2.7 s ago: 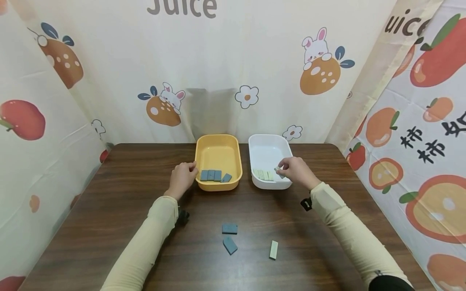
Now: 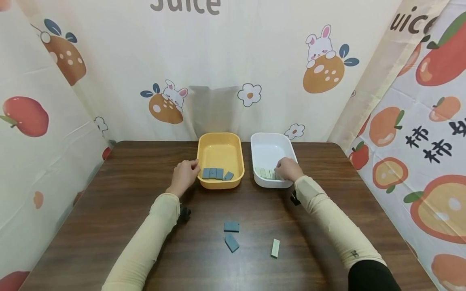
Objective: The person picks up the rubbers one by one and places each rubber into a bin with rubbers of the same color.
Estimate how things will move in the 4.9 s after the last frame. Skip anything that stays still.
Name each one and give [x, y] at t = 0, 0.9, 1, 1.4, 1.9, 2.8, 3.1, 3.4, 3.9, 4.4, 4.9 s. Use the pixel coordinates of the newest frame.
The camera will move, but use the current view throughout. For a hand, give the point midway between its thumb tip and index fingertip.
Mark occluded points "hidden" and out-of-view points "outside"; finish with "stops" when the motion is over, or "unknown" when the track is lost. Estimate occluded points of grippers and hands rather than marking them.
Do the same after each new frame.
left hand: [198, 163] [198, 164] [198, 164] [197, 164] [198, 164] [198, 164] [198, 164] [197, 163] [197, 164] [203, 167] [211, 173]
right hand: [278, 172] [284, 165] [286, 165] [292, 164] [298, 165] [302, 172] [301, 172] stops

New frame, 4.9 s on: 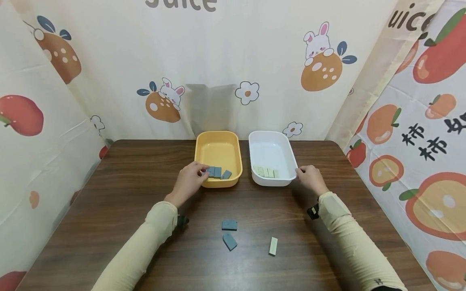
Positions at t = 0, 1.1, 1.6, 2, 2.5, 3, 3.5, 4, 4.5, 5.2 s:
dark blue eraser: [229, 225] [229, 225] [229, 225] [229, 225] [230, 225] [231, 225] [230, 219] [230, 212] [229, 202] [224, 181]
left hand: [209, 172] [228, 198] [231, 208] [233, 219] [234, 227] [234, 229] [232, 222] [232, 214] [233, 204] [228, 183]

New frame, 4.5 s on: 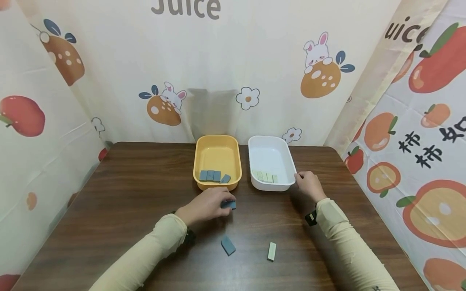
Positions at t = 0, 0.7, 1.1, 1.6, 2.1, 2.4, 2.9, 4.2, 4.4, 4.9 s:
dark blue eraser: [229, 205] [224, 185] [218, 176] [213, 167] [212, 163] [212, 163] [211, 164] [208, 167] stops
left hand: [232, 208] [228, 186] [223, 177] [216, 168] [215, 164] [215, 165] [212, 167] [211, 160] [210, 159] [203, 156]

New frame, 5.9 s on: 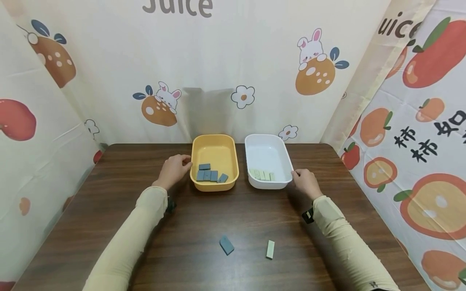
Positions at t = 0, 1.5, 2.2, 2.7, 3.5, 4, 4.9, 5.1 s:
right hand: [294, 177] [294, 175] [294, 177] [285, 183] [268, 213] [263, 237] [266, 250] [266, 248]

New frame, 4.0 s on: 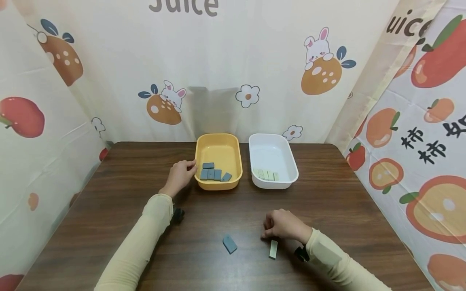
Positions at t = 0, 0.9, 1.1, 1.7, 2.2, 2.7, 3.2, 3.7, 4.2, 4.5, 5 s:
light green eraser: [273, 249] [274, 251] [275, 250] [277, 240] [278, 234] [279, 227] [280, 220] [282, 211] [286, 200] [287, 196] [288, 190]
right hand: [266, 236] [269, 249] [269, 248] [271, 235] [272, 229] [275, 223] [277, 215] [279, 205] [281, 195] [283, 190] [283, 184]

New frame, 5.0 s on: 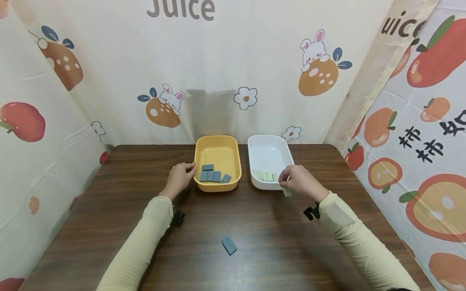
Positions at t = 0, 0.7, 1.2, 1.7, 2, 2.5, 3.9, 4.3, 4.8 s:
light green eraser: [286, 191] [287, 184] [287, 178] [287, 175] [286, 174] [282, 175] [278, 177] stops
right hand: [282, 184] [282, 178] [284, 172] [284, 169] [283, 169] [283, 172] [277, 165] [280, 162] [287, 161]

